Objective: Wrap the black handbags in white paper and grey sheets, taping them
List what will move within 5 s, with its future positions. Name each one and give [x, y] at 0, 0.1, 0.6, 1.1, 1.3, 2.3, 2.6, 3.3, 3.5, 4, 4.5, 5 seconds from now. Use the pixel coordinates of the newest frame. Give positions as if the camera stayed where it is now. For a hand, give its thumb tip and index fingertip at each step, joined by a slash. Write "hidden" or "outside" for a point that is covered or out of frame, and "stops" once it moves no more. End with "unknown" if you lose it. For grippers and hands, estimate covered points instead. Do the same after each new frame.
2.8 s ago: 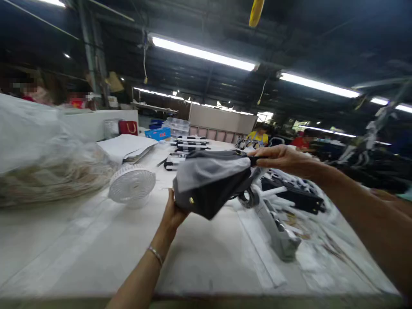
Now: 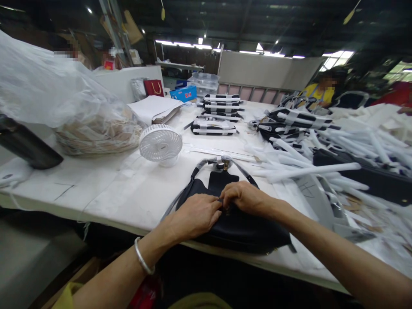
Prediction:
black handbag with gold clasp: [230, 219] [232, 217] [224, 220] [223, 219] [223, 215] [221, 217] [223, 219] [221, 213] [222, 212] [219, 206] [218, 204] [221, 202]
right hand: [235, 199]/[224, 208] [231, 189]/[221, 194] [234, 196]/[229, 200] [233, 198]/[227, 199] [230, 198]/[224, 196] [223, 195]/[218, 188] [223, 195]/[219, 188] [232, 244]/[229, 217] [238, 237]/[230, 212] [247, 226]/[233, 210] [213, 235]/[219, 202] [234, 204]/[233, 196]

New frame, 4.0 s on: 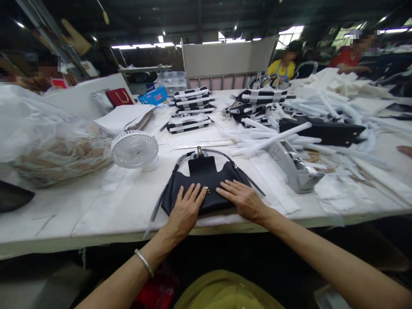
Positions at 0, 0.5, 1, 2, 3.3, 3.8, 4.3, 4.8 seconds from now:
black handbag with gold clasp: [204, 191] [202, 189] [204, 186] [205, 188] [211, 201] [207, 203] [207, 203] [199, 208]
left hand: [195, 205]/[206, 189] [194, 187]/[200, 177] [197, 193]/[200, 182] [203, 195]/[197, 173] [247, 209]/[243, 184] [240, 204]/[235, 188] [240, 211]/[239, 188] [228, 214]/[235, 188]
right hand: [231, 199]/[216, 190] [203, 216]/[202, 187] [211, 183]/[212, 177] [222, 144]/[220, 146] [247, 160]/[245, 161] [248, 159]/[244, 159] [246, 162]/[243, 163] [251, 162]/[245, 160]

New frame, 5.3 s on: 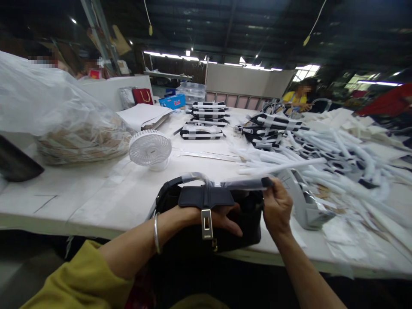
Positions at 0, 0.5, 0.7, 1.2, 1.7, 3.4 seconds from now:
black handbag with gold clasp: [209, 221] [217, 197] [214, 199] [209, 203] [211, 212] [210, 205]
left hand: [241, 241]/[240, 217] [211, 186]/[209, 177] [208, 189]/[206, 184] [200, 200]/[201, 188] [201, 206]/[204, 196] [207, 224]/[209, 202]
right hand: [262, 183]/[258, 183] [243, 163]/[241, 167] [233, 172]/[237, 162] [216, 203]/[216, 191] [218, 208]/[216, 197] [212, 236]/[222, 209]

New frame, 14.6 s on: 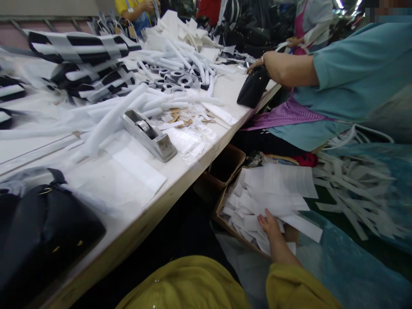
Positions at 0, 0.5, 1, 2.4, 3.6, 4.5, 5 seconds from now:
black handbag with gold clasp: [42, 236] [42, 236] [65, 234] [59, 246] [19, 264] stops
white wrapping paper sheet: [261, 191] [251, 197] [190, 132] outside outside outside outside
right hand: [264, 210]/[264, 212] [249, 215]/[250, 216] [165, 186]/[170, 181] outside outside outside outside

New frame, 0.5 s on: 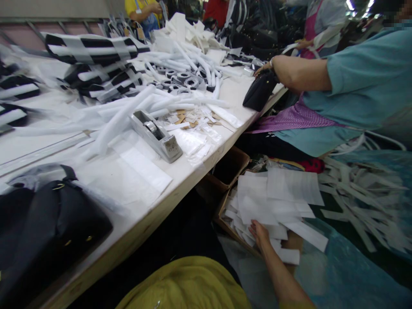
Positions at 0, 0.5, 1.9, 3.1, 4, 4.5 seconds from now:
black handbag with gold clasp: [48, 227] [74, 228] [68, 240] [33, 254] stops
white wrapping paper sheet: [256, 200] [198, 133] outside outside [0, 255] outside
right hand: [253, 218]/[254, 220] [172, 186]/[177, 182] outside outside outside outside

